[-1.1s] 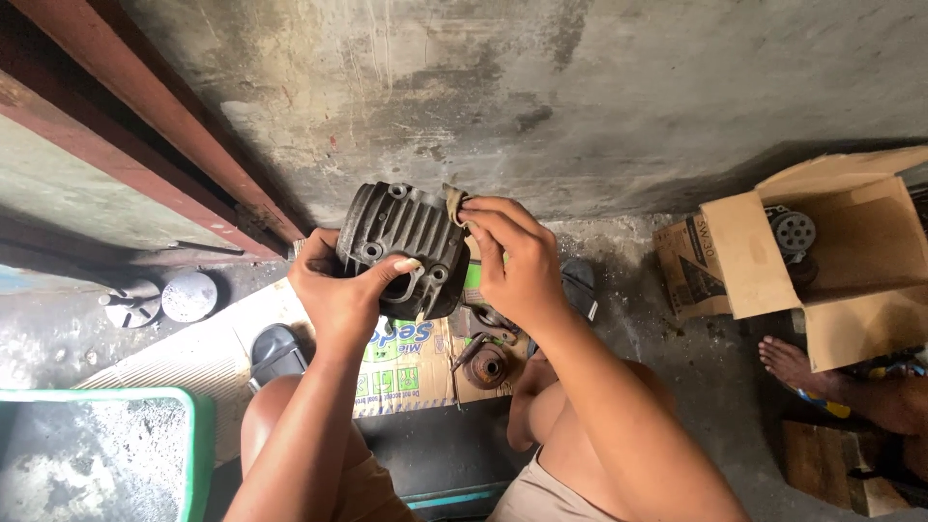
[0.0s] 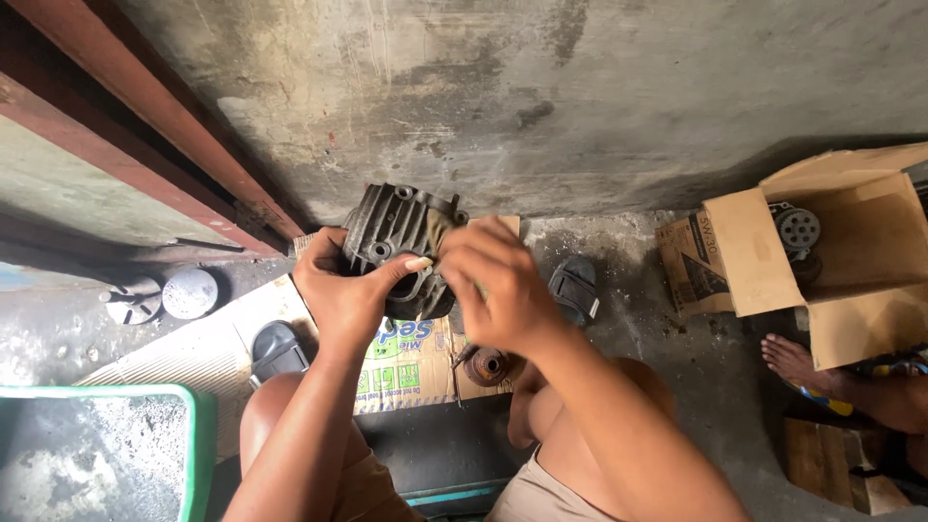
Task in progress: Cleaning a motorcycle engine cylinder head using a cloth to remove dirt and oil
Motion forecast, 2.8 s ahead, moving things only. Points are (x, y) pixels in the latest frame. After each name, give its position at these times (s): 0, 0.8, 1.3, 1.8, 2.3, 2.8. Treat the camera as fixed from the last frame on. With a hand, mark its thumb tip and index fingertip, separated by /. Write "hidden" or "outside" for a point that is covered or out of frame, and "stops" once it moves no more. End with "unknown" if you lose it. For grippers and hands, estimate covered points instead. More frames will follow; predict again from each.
finned metal engine cylinder head: (405, 248) (405, 247) (406, 251) (406, 250) (410, 253) (424, 257)
small dirty beige cloth: (439, 229) (451, 214) (440, 212) (444, 204) (447, 200) (476, 193)
left hand: (418, 261)/(365, 246) (423, 260)/(368, 246) (424, 263)/(371, 248) (426, 259)/(371, 246) (429, 265)/(373, 248) (443, 268)/(391, 262)
right hand: (447, 265)/(439, 280) (462, 226)/(451, 235) (454, 233)/(444, 247) (455, 220)/(450, 229) (462, 214)/(454, 221) (510, 181)/(493, 187)

